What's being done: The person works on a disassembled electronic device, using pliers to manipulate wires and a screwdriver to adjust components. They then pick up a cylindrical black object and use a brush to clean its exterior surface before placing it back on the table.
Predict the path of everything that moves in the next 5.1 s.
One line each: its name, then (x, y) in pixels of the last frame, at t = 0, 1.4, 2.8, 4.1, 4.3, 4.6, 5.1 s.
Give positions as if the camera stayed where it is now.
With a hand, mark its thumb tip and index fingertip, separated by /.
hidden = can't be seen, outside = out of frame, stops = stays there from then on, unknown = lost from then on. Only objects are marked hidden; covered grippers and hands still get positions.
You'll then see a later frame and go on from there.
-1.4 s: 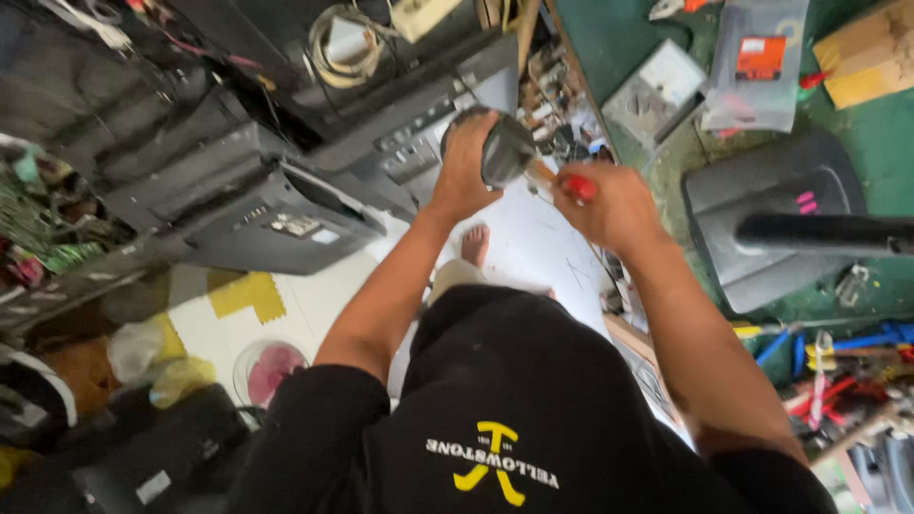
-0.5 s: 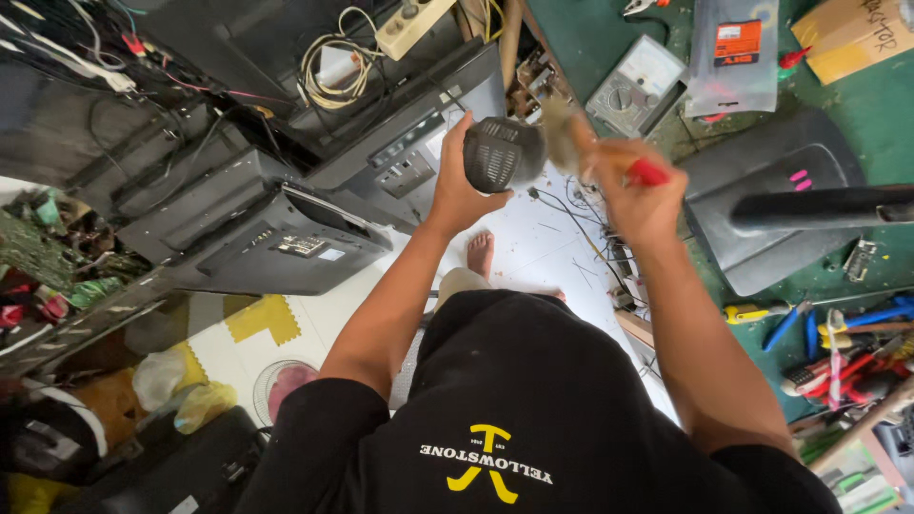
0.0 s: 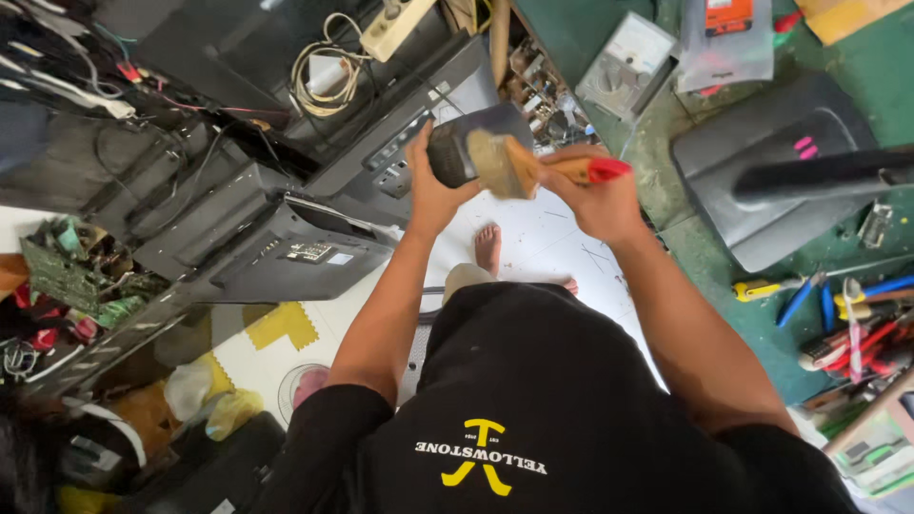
black cylindrical fan motor cover: (471, 143) (462, 133) (421, 152) (443, 155) (483, 154) (490, 167) (482, 171)
wooden paintbrush with red tip: (540, 168) (588, 145) (572, 216) (606, 165) (552, 183) (608, 155) (582, 149)
left hand: (487, 186)/(429, 127) (416, 157)/(472, 177) (383, 136)/(439, 138) (419, 132)/(416, 106) (496, 196)/(468, 105) (499, 214)/(486, 131) (491, 219)/(479, 136)
right hand: (538, 182)/(547, 169) (585, 164)/(587, 160) (580, 254)/(576, 237) (594, 189)/(603, 174) (562, 198)/(568, 188) (628, 155)/(626, 153) (577, 152)/(582, 142)

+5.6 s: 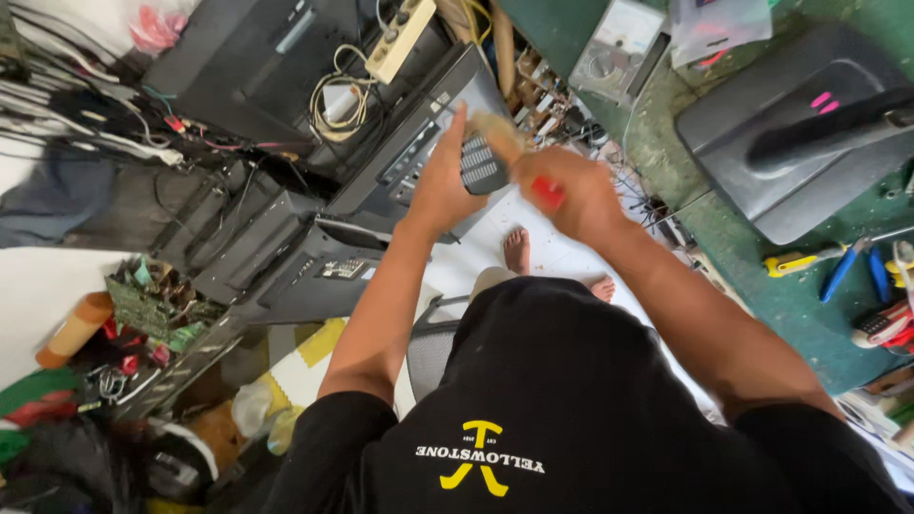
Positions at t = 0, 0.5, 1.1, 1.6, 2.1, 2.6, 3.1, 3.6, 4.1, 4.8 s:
black cylindrical fan motor cover: (483, 161) (478, 156) (483, 168) (489, 165) (454, 130) (464, 122) (422, 169) (487, 155) (533, 188) (465, 119)
wooden paintbrush with red tip: (517, 157) (539, 184) (576, 148) (617, 97) (518, 150) (495, 196) (596, 175) (629, 203) (620, 160) (545, 115)
left hand: (487, 194)/(459, 109) (483, 197)/(460, 114) (492, 209)/(476, 129) (495, 210)/(501, 185) (473, 170)/(423, 115) (430, 130)/(411, 143) (364, 165)/(404, 139) (444, 155)/(489, 176) (511, 181)/(552, 221) (427, 93)/(460, 120)
right hand: (509, 195)/(511, 182) (535, 187)/(538, 177) (579, 150)/(589, 146) (641, 80)/(650, 81) (521, 171)/(519, 161) (505, 220)/(501, 211) (605, 211)/(609, 198) (649, 253)/(641, 243) (660, 221)/(643, 205) (569, 162)/(556, 152)

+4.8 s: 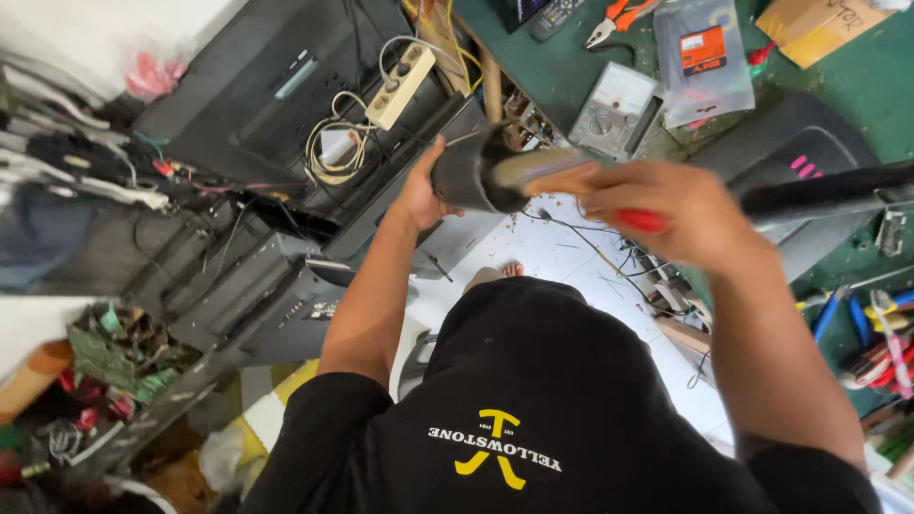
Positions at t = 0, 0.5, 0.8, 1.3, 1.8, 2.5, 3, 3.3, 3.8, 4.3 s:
black cylindrical fan motor cover: (478, 171) (469, 147) (464, 152) (469, 158) (603, 210) (697, 299) (718, 296) (733, 284) (830, 384) (872, 397)
wooden paintbrush with red tip: (574, 180) (561, 167) (590, 163) (753, 307) outside outside stops
left hand: (443, 146)/(472, 172) (426, 117)/(450, 142) (427, 131)/(434, 126) (431, 156)/(442, 156) (557, 217)/(605, 230) (658, 276)/(690, 289) (688, 275)/(742, 238) (729, 221)/(731, 268) (621, 197)/(607, 202) (544, 205)/(546, 206)
right hand: (602, 228)/(593, 220) (577, 198)/(575, 193) (603, 200)/(599, 182) (795, 345)/(783, 335) outside (733, 324)/(783, 308) (648, 304)/(757, 311) (665, 306)/(801, 362) (778, 371)/(898, 418) (820, 402)/outside

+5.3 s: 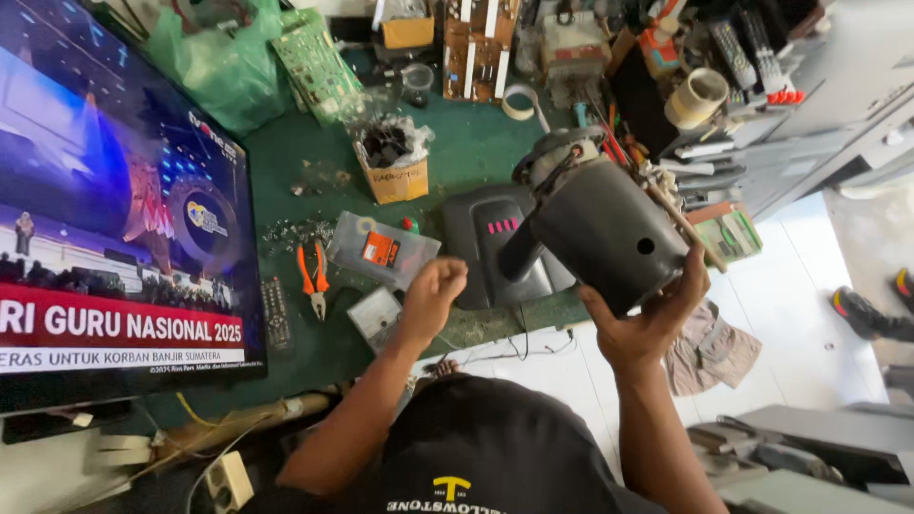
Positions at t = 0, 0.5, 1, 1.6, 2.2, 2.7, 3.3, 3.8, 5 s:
black cylindrical fan motor cover: (608, 233) (599, 216) (595, 202) (603, 183) (598, 184) (598, 192) (601, 183) (604, 150) (589, 86)
black table fan stand with motor: (523, 246) (521, 247) (530, 250) (536, 246) (528, 253) (595, 239) (633, 217) (546, 242) (548, 230)
left hand: (466, 283)/(463, 274) (541, 193)/(540, 135) (571, 218)/(571, 139) (564, 179)/(572, 117) (532, 138)/(570, 96) (546, 139)/(599, 117) (551, 129)/(602, 117) (570, 91)/(609, 84) (547, 26)/(571, 41)
right hand: (587, 299)/(709, 267) (564, 275)/(686, 257) (558, 260)/(676, 238) (562, 237)/(678, 210) (553, 240)/(672, 218) (550, 253)/(638, 230) (584, 252)/(615, 230) (560, 217)/(648, 170) (563, 133)/(676, 49)

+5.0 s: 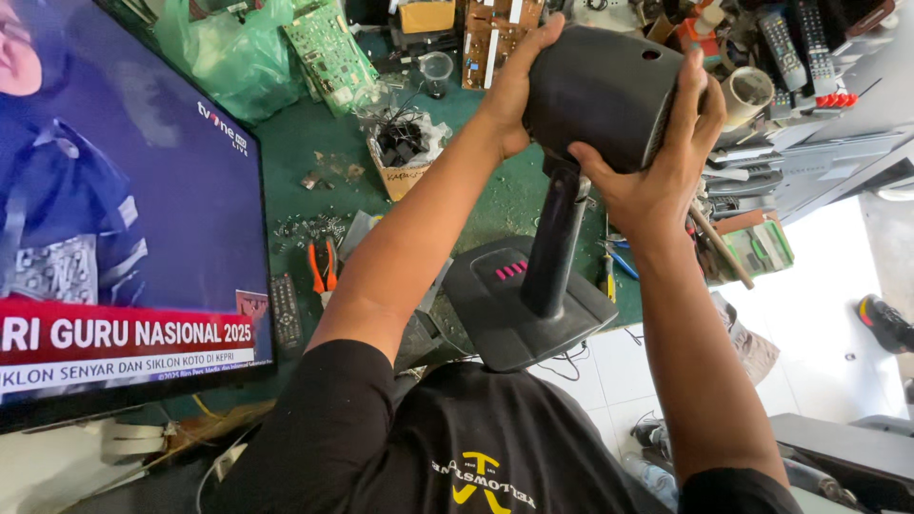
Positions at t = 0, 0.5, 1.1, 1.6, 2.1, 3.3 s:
black cylindrical fan motor cover: (603, 100) (604, 103) (563, 113) (512, 280) (532, 315) (598, 269)
black table fan stand with motor: (554, 243) (558, 247) (576, 265) (593, 233) (602, 246) (651, 205)
left hand: (561, 32)/(586, 46) (560, 39)/(579, 48) (515, 40)/(558, 50) (455, 176)/(497, 168) (428, 291)/(486, 260) (513, 224)/(554, 210)
right hand: (572, 150)/(701, 67) (573, 151)/(695, 80) (563, 204)/(586, 158) (573, 357)/(563, 253) (580, 394)/(556, 280) (645, 366)/(614, 186)

